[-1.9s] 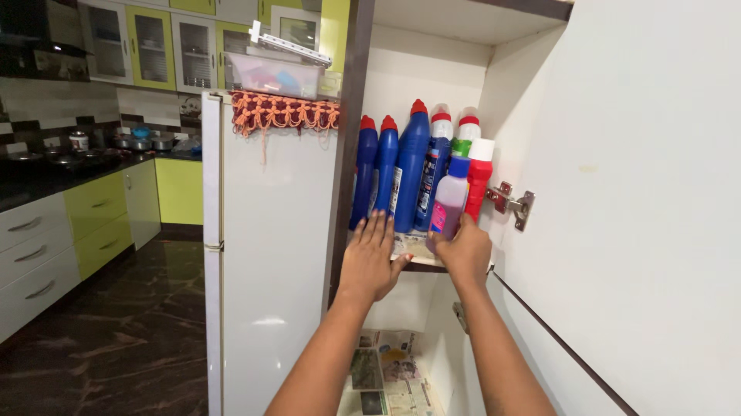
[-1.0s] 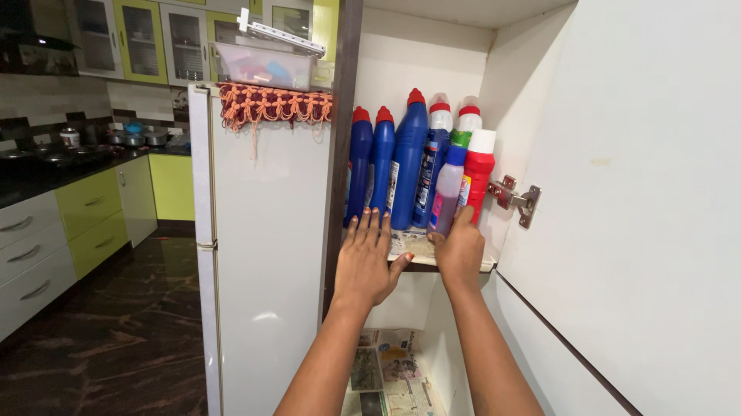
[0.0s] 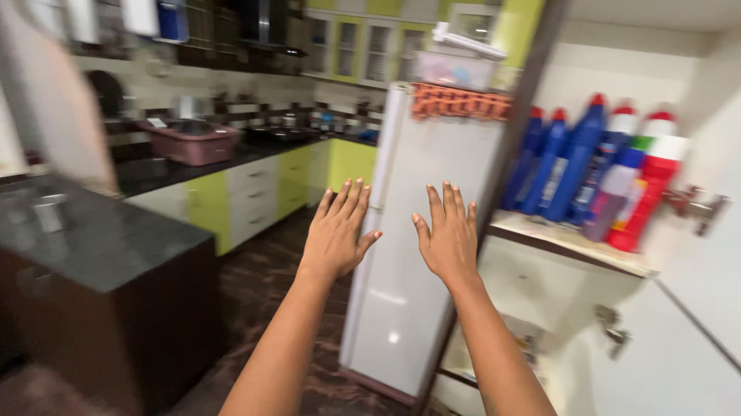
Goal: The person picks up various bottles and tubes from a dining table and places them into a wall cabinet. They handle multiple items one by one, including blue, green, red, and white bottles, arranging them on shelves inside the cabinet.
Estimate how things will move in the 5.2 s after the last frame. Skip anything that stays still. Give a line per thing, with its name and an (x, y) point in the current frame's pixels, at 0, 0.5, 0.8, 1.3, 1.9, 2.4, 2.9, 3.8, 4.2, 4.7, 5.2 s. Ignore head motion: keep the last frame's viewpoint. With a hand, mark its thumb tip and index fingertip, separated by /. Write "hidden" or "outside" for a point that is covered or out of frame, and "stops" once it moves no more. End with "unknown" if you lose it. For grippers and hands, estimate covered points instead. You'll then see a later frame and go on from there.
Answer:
left hand: (379, 233)/(364, 186) (61, 376)/outside outside unknown
right hand: (416, 216)/(433, 186) (168, 315)/(179, 266) outside unknown

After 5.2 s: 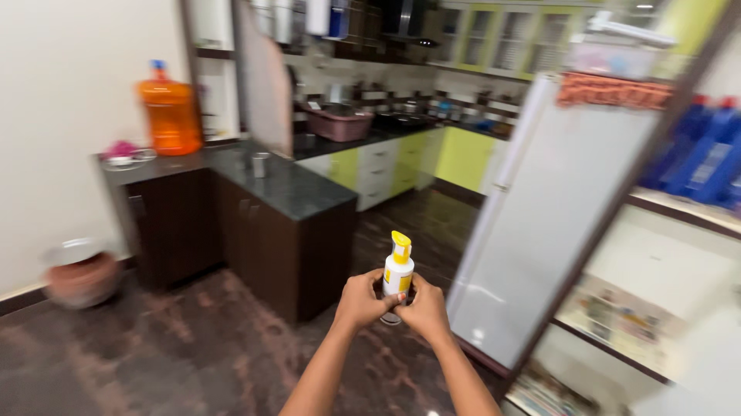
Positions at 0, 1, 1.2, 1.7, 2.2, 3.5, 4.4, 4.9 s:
white bottle with yellow pump: (397, 273) (613, 274) (628, 278) (638, 289) (651, 291) (661, 291) (644, 295) (644, 295)
left hand: (403, 298)/(394, 276) (608, 275)/(605, 256) (628, 278)/(619, 259) (637, 277)/(631, 264) (604, 273)/(594, 261) (602, 272)/(590, 256) (599, 252)/(602, 224) (487, 231)/(480, 200)
right hand: (395, 302)/(401, 279) (599, 283)/(614, 273) (609, 285)/(634, 276) (629, 286)/(643, 281) (638, 284)/(664, 279) (645, 290)/(668, 285) (610, 259)/(636, 248) (507, 234)/(524, 217)

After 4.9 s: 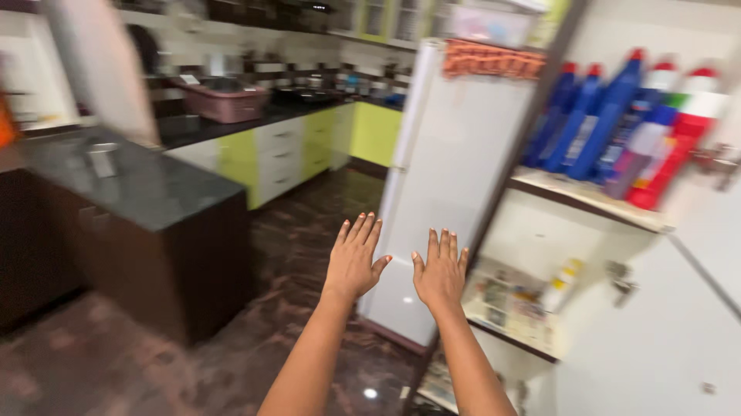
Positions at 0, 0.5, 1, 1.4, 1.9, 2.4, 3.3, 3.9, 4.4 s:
left hand: (389, 257)/(377, 218) (110, 341)/(56, 303) outside unknown
right hand: (415, 254)/(434, 230) (178, 309)/(195, 267) outside outside unknown

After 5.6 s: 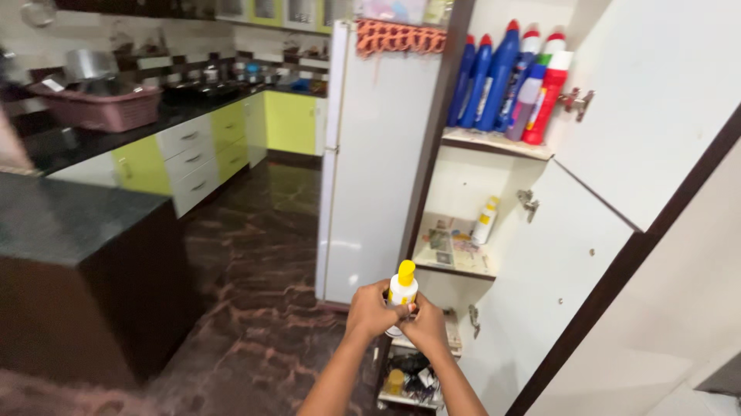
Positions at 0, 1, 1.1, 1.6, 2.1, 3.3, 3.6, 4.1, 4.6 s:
white bottle with yellow pump: (402, 295) (463, 241) (469, 239) (473, 223) (471, 220) (467, 227) (467, 227) (467, 227) hidden
left hand: (412, 310)/(399, 288) (467, 242)/(457, 225) (465, 239)/(454, 224) (450, 235)/(435, 223) (448, 232)/(434, 220) (450, 227)/(442, 200) (410, 230)/(399, 199) (220, 319)/(172, 287) outside
right hand: (394, 314)/(402, 295) (456, 249)/(466, 241) (463, 245)/(471, 237) (463, 227)/(479, 219) (464, 229)/(482, 221) (458, 223)/(471, 209) (426, 221)/(438, 203) (267, 291)/(273, 257) outside

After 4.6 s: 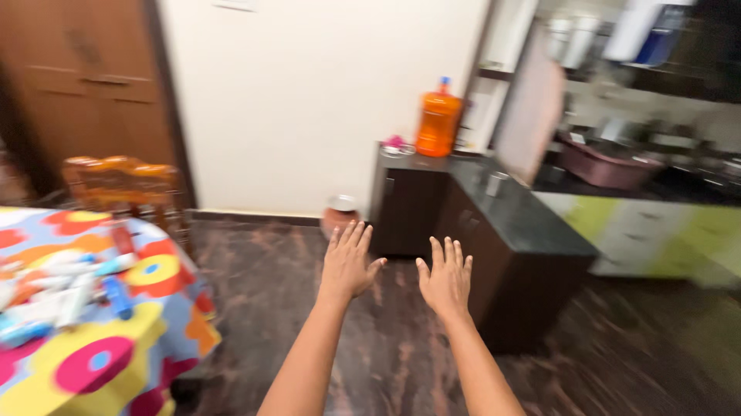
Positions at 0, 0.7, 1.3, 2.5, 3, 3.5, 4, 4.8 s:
clear red bottle with maroon cap: (122, 237) (122, 237) (122, 237) (123, 240) (128, 232) (169, 209) (261, 236) (471, 409)
left hand: (384, 260)/(367, 224) (177, 248)/(144, 224) (59, 250)/(24, 236) (116, 240)/(103, 230) (121, 228)/(116, 219) (161, 207)/(160, 197) (253, 234)/(257, 222) (457, 397)/(473, 375)
right hand: (419, 261)/(436, 237) (213, 238)/(220, 214) (129, 237)/(138, 218) (130, 257)/(135, 243) (137, 248)/(139, 237) (172, 223)/(178, 214) (255, 249)/(269, 236) outside/(483, 415)

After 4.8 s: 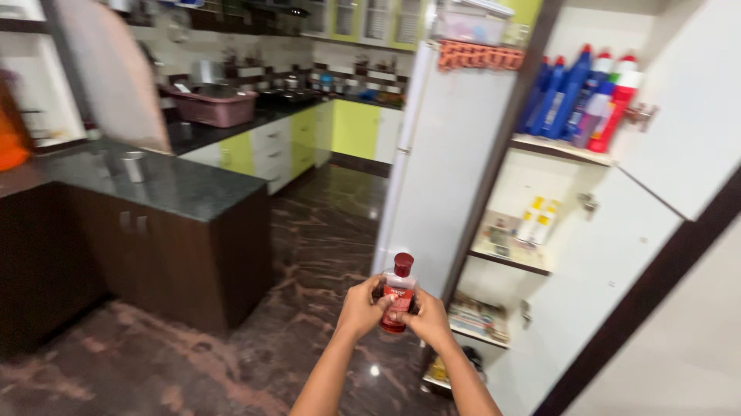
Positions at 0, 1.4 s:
clear red bottle with maroon cap: (397, 297) (518, 195)
left hand: (393, 297)/(386, 276) (514, 199)/(507, 191)
right hand: (391, 315)/(400, 294) (510, 206)/(520, 206)

